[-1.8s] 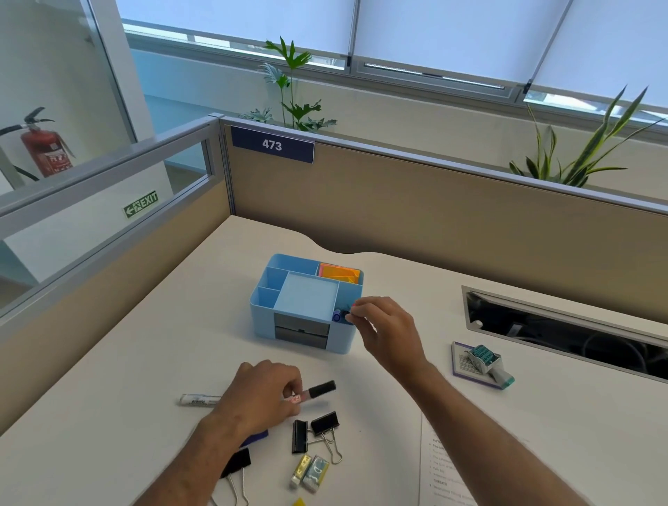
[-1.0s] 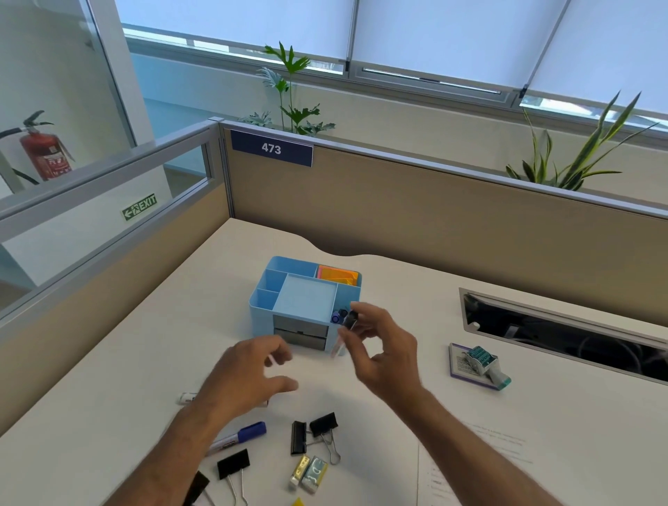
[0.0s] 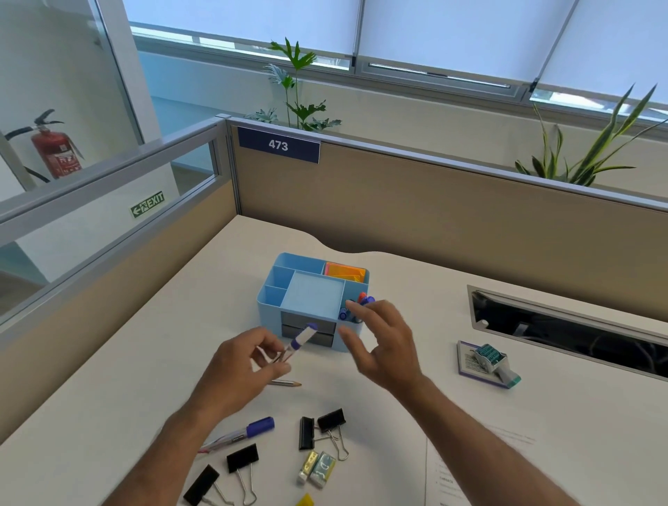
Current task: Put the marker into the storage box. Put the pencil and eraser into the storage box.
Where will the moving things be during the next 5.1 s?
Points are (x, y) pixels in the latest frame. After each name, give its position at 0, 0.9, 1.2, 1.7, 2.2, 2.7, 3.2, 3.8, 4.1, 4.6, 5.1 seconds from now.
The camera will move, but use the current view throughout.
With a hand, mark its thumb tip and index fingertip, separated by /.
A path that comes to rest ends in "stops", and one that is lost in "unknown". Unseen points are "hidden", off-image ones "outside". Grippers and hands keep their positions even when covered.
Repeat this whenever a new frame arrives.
white marker with blue-trimmed cap: (293, 346) (370, 298) (370, 294) (360, 306) hidden hidden hidden hidden hidden hidden hidden
marker with blue cap: (230, 438) (231, 437) (233, 435) (277, 374) (336, 348) (359, 330) (364, 305) hidden hidden hidden hidden
short striped pencil: (280, 383) (280, 383) (280, 383) hidden hidden hidden (280, 377) (301, 332) (301, 318) (289, 270) (270, 294)
left hand: (293, 367)/(284, 354) (260, 438)/(256, 412) (260, 434)/(256, 417) (293, 379)/(282, 365) (341, 357)/(326, 344) (309, 374)/(298, 354) (276, 377)/(276, 372) (302, 342)/(297, 338) (305, 327)/(295, 317) (316, 456)/(295, 441) outside/(235, 498)
right hand: (338, 330)/(346, 303) (371, 293)/(384, 277) (375, 288)/(387, 274) (356, 319)/(364, 314) (324, 347)/(330, 315) (355, 324)/(364, 307) (362, 306)/(371, 296) (324, 318)/(329, 296) (303, 309)/(304, 294) (290, 257)/(288, 252) (270, 292)/(270, 293)

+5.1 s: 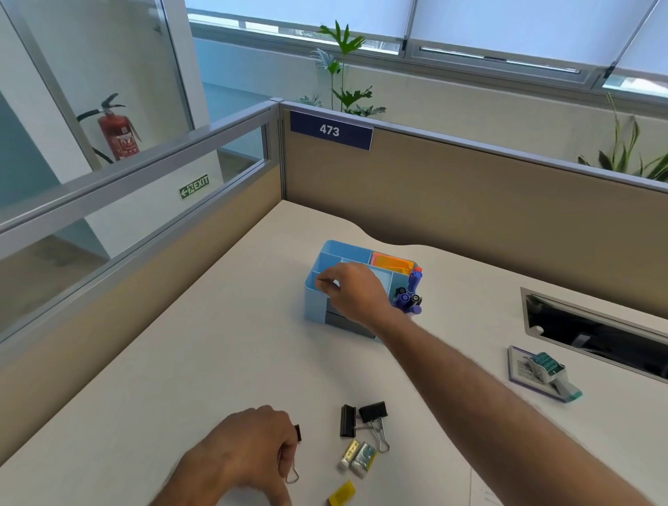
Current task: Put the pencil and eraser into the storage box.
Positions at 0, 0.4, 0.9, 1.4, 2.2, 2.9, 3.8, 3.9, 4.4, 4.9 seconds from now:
short dark pencil: hidden outside (311, 345) (320, 305) (318, 286) hidden hidden hidden hidden hidden
narrow yellow and white eraser: (349, 455) (349, 455) (349, 455) (349, 455) (351, 452) (335, 324) (333, 265) (335, 269) hidden hidden
yellow eraser with blue stripe: (341, 495) (341, 495) (341, 495) (341, 495) (341, 495) (341, 495) (341, 495) (341, 490) (339, 459) (334, 331)
left hand: outside/(282, 476) (278, 492)/(289, 491) (311, 350)/(308, 346) (325, 323)/(310, 308) (372, 486)/(344, 449) (341, 335)/(336, 323) (324, 462)/(325, 445) (323, 460)/(326, 445) (329, 463)/(344, 448) (328, 335)/(323, 310)
right hand: (319, 278)/(319, 279) (323, 292)/(326, 288) (325, 302)/(326, 301) (336, 285)/(342, 274) (325, 283)/(322, 279) (330, 305)/(329, 297) (335, 265)/(329, 266) (334, 268)/(330, 267) (339, 275)/(338, 270) (326, 301)/(326, 295)

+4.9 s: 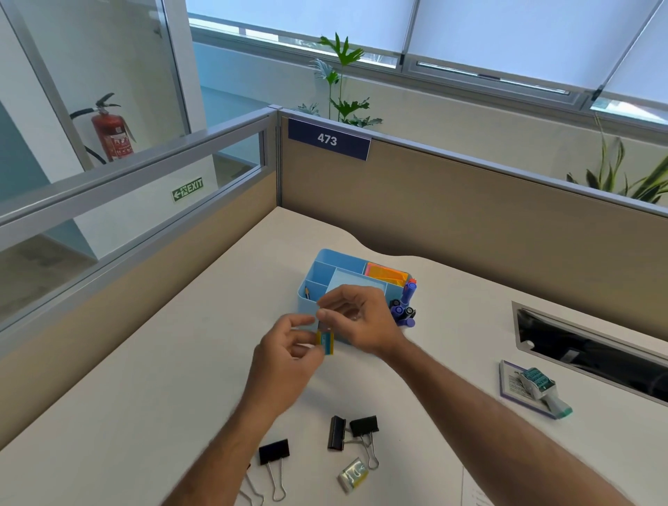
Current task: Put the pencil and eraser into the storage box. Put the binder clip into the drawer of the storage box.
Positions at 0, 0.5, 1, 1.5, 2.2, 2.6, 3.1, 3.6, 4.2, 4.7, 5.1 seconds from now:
yellow eraser with blue stripe: (327, 342) (335, 285) (327, 275) hidden hidden hidden hidden hidden hidden hidden hidden
wide wrapped eraser: (353, 475) (353, 475) (360, 477) (360, 462) (325, 331) (325, 292) (325, 275) hidden hidden hidden hidden
translucent gray storage box drawer: (336, 333) (336, 333) (336, 333) (336, 333) (336, 333) (336, 333) (336, 333) (336, 333) (342, 337) (342, 341) (336, 355)
left hand: (320, 347)/(316, 321) (369, 400)/(360, 375) (354, 490)/(367, 462) (375, 467)/(389, 439) (325, 335)/(309, 285) (302, 337)/(279, 297) (277, 365)/(255, 324) stops
right hand: (319, 312)/(319, 305) (327, 284)/(334, 281) (331, 279)/(321, 275) (327, 279)/(326, 273) (314, 316)/(315, 302) (322, 286)/(328, 282) (325, 275)/(318, 273) (327, 302)/(325, 291) (328, 358)/(346, 328) (324, 360)/(341, 337) (317, 377)/(332, 351)

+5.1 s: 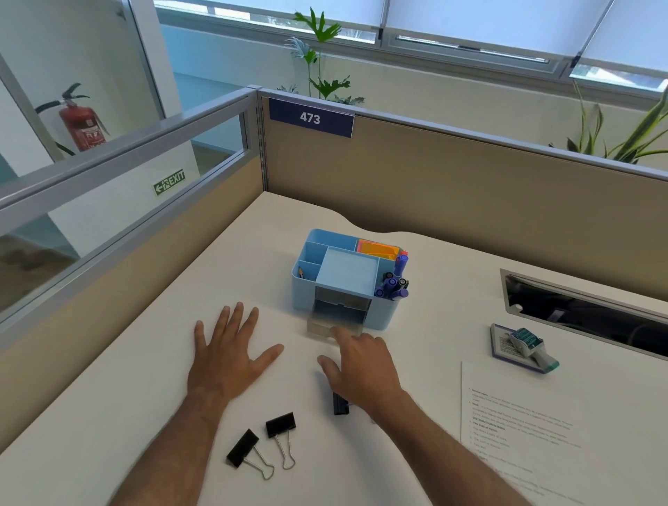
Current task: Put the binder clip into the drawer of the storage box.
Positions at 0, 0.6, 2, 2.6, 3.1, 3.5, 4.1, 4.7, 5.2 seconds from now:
black binder clip: (363, 391) (363, 393) (336, 317) (339, 330) hidden hidden hidden hidden hidden
black binder clip: (340, 404) (340, 404) (343, 398) (347, 395) (365, 338) (340, 315) (337, 327) hidden hidden
black binder clip: (281, 428) (281, 428) (281, 428) (281, 428) (281, 428) (281, 428) (282, 425) (317, 404) (339, 340)
translucent gray storage box drawer: (335, 324) (357, 325) stops
left hand: (276, 344)/(252, 306) (276, 345)/(252, 307) (345, 321)/(346, 304) (332, 330)/(342, 323) (361, 342)/(367, 328) (341, 320)/(342, 308) (339, 324)/(334, 316) (350, 306)/(342, 305) (339, 341)/(335, 334)
right hand: (318, 351)/(330, 326) (364, 356)/(375, 344) (343, 414)/(344, 379) (347, 412)/(351, 385) (364, 344)/(366, 343) (359, 357)/(363, 340) (298, 433)/(279, 412) (328, 407)/(318, 389) (332, 353)/(346, 339)

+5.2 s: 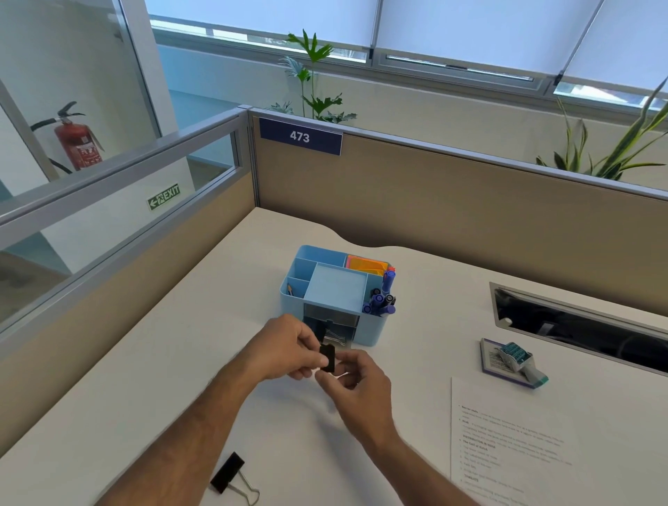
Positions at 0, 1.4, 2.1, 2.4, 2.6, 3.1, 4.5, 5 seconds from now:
black binder clip: (327, 358) (331, 345) hidden hidden hidden hidden hidden hidden
black binder clip: (228, 474) (291, 414) (325, 384) (358, 347) (358, 346) (333, 346) hidden hidden
left hand: (326, 359)/(322, 352) (330, 338)/(343, 327) (342, 325)/(338, 325) (342, 355)/(338, 349) (338, 346)/(339, 337) (323, 341)/(328, 337) (329, 350)/(332, 308) (322, 325)/(330, 301)
right hand: (318, 373)/(333, 357) (291, 418)/(286, 409) (333, 388)/(332, 378) (359, 360)/(364, 361) (358, 358)/(362, 359) (376, 387)/(380, 377) (354, 386)/(382, 346) (354, 385)/(383, 345)

